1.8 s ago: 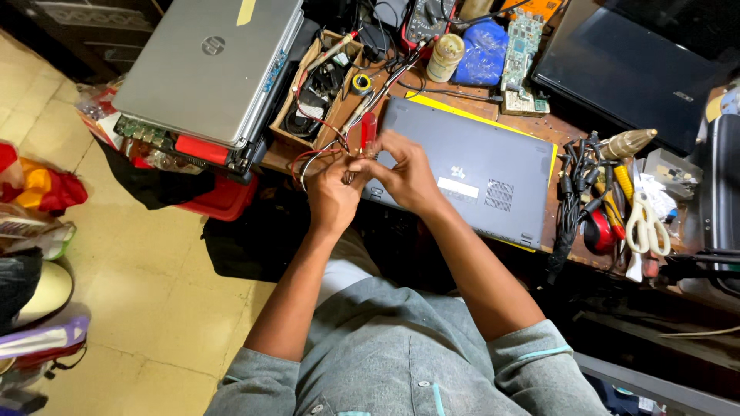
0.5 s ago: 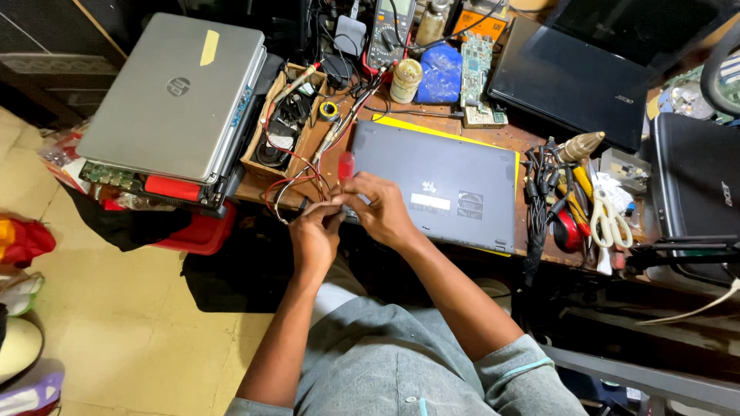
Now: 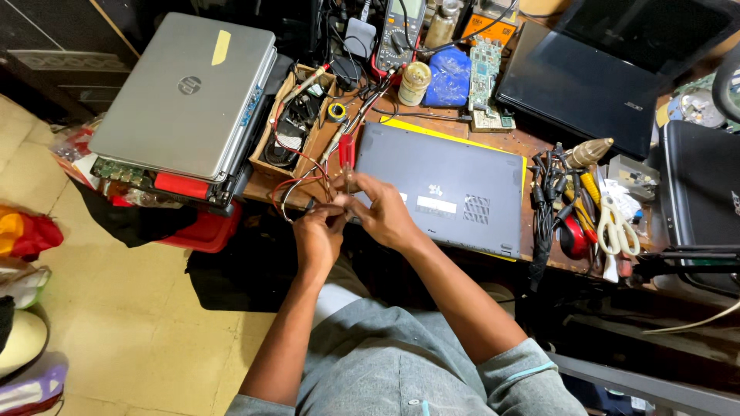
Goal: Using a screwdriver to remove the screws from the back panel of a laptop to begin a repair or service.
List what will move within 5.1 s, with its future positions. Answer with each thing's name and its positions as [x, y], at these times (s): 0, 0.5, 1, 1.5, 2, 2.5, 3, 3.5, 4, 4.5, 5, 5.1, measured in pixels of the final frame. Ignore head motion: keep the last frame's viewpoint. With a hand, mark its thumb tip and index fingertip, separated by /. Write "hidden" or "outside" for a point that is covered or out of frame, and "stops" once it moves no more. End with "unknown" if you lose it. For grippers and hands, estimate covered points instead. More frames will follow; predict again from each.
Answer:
red-handled screwdriver: [346, 155] [349, 161] [381, 149] [425, 126] [402, 95] [374, 85] [353, 87] [361, 90] [369, 83] stops
left hand: [348, 212]/[345, 208] [349, 213]/[346, 209] [352, 215]/[348, 209] [357, 180]/[362, 175] [369, 177]/[352, 156] [367, 142]/[369, 141] [363, 138]/[368, 140] [364, 135]/[369, 136] [365, 134]/[368, 127] [365, 135]/[369, 130] stops
right hand: [337, 193]/[335, 189] [340, 191]/[335, 193] [359, 182]/[346, 181] [391, 158]/[387, 149] [380, 124]/[379, 124] [376, 65]/[366, 75] [352, 62]/[350, 71] [372, 61]/[359, 79] [379, 56]/[360, 76] [383, 56]/[356, 82] [386, 63]/[352, 87] [394, 63]/[355, 84]

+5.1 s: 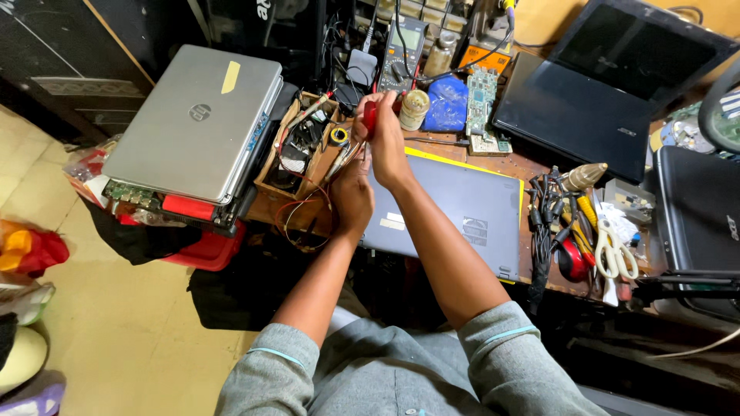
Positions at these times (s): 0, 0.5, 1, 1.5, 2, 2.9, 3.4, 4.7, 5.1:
red-handled screwdriver: [370, 118] [359, 106] [373, 103] [375, 100] [381, 113] [442, 105] [433, 107] [388, 87] [378, 91]
left hand: [367, 158]/[373, 157] [364, 161]/[368, 162] [353, 167]/[357, 155] [347, 165]/[353, 158] [347, 163]/[354, 160] [363, 164]/[368, 161] [365, 160]/[368, 154] [370, 148]/[370, 151] [369, 148]/[368, 149]
right hand: [391, 95]/[355, 114] [360, 120]/[345, 126] [355, 142]/[356, 140] [353, 141]/[355, 146] [358, 144]/[360, 147] [404, 129]/[398, 124] [397, 133]/[393, 125] [366, 90]/[368, 84] [377, 66]/[375, 90]

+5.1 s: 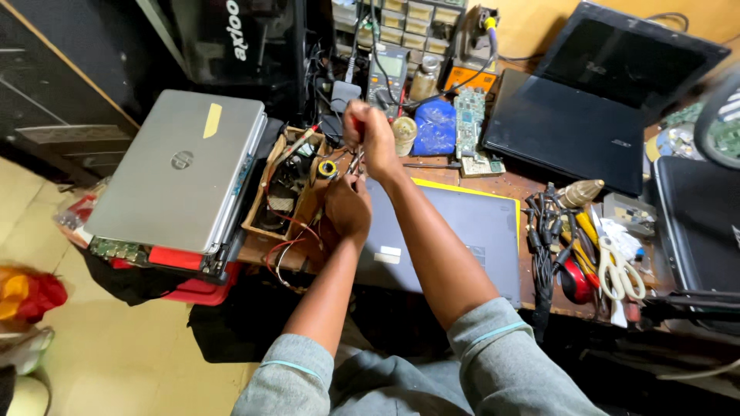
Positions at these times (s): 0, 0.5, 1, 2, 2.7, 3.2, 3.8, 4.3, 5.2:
red-handled screwdriver: [360, 129] [362, 144] [378, 120] [371, 121] [356, 113] [375, 111] [381, 113] [444, 124] [424, 135]
left hand: [358, 178]/[356, 179] [359, 176]/[357, 178] [361, 175]/[358, 176] [360, 173]/[359, 176] [363, 180]/[357, 180] [367, 179]/[357, 179] [367, 179]/[358, 178] [374, 173]/[373, 171] [400, 191]/[396, 186]
right hand: [356, 105]/[356, 128] [372, 100]/[353, 108] [397, 109]/[361, 121] [379, 120]/[353, 145] [347, 148]/[350, 149] [351, 150]/[352, 152] [365, 148]/[356, 147] [406, 148]/[407, 142] [404, 162]/[408, 160]

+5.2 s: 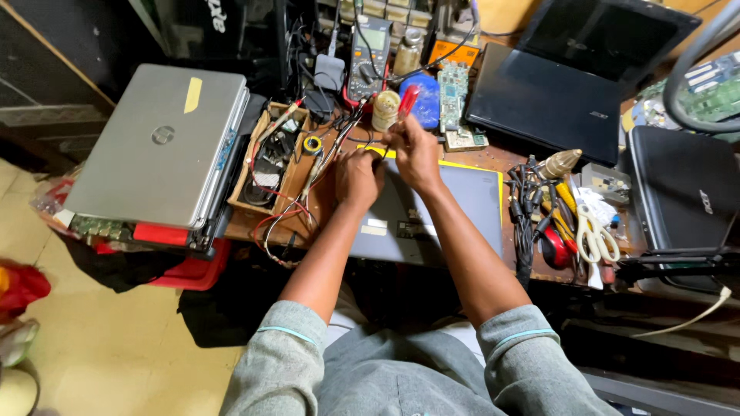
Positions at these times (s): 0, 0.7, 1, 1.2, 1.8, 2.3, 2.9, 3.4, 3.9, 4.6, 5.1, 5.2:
red-handled screwdriver: [406, 105] [397, 108] [393, 90] [394, 93] [390, 94] [401, 88] [421, 93] [457, 112] [493, 120] [489, 129] [482, 100] [479, 111]
left hand: [385, 165]/[381, 160] [383, 160]/[378, 162] [384, 160]/[378, 157] [382, 161]/[380, 158] [384, 160]/[381, 160] [391, 163]/[382, 159] [388, 162]/[382, 158] [387, 156]/[389, 147] [399, 174]/[400, 163] [440, 178]/[441, 164] [440, 170]/[441, 169] [440, 169]/[440, 169]
right hand: [387, 133]/[391, 131] [401, 84]/[392, 109] [403, 75]/[389, 85] [413, 85]/[383, 99] [377, 122]/[381, 126] [381, 124]/[385, 128] [396, 122]/[390, 121] [421, 133]/[417, 128] [465, 139]/[460, 136] [466, 144]/[462, 141] [469, 101]/[468, 97] [490, 87]/[477, 94]

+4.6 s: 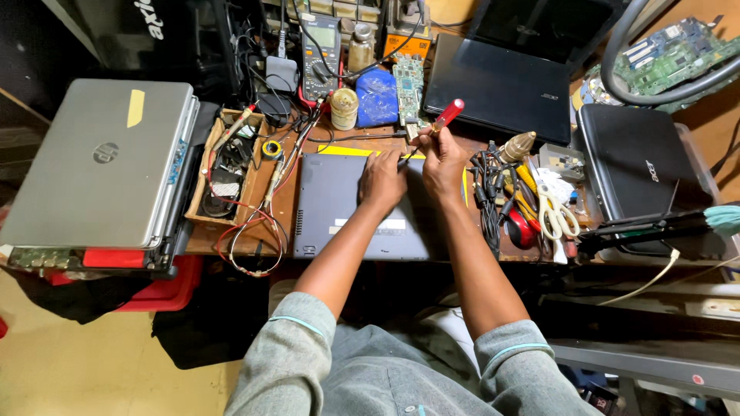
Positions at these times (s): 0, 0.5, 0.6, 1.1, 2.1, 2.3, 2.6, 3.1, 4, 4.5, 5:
red-handled screwdriver: [445, 117] [434, 89] [432, 100] [424, 100] [430, 96] [428, 101] [423, 104] [435, 99] [460, 104] [481, 120] [531, 121]
left hand: [405, 170]/[405, 156] [405, 162]/[405, 161] [404, 161]/[404, 160] [406, 158]/[403, 164] [406, 157]/[404, 156] [406, 157]/[405, 158] [405, 159]/[404, 159] [414, 163]/[404, 156] [408, 164]/[404, 158] [406, 155]/[408, 154] [404, 164]/[408, 159]
right hand: [425, 134]/[421, 131] [421, 90]/[421, 86] [439, 74]/[428, 83] [432, 77]/[428, 98] [452, 70]/[423, 82] [449, 87]/[416, 98] [405, 125]/[405, 123] [420, 126]/[415, 125] [432, 127]/[425, 121] [445, 135]/[444, 130] [496, 139]/[492, 136]

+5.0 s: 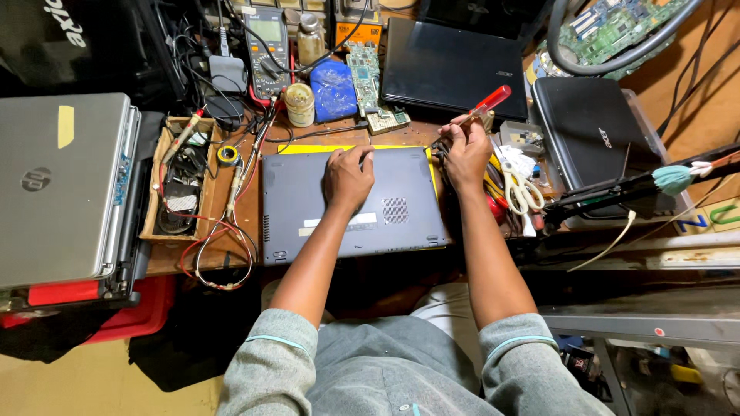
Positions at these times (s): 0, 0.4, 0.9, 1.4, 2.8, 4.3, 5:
red-handled screwdriver: [488, 103] [465, 97] [461, 86] [463, 75] [471, 93] [493, 113] [468, 128]
left hand: [368, 158]/[372, 152] [368, 157]/[372, 152] [367, 156]/[372, 154] [369, 156]/[373, 156] [367, 157]/[372, 155] [381, 164]/[378, 156] [385, 185]/[393, 178]
right hand: [456, 123]/[452, 121] [440, 119]/[445, 116] [437, 106]/[482, 64] [459, 78]/[468, 51] [443, 117]/[437, 104] [443, 125]/[438, 120] [427, 155]/[419, 156]

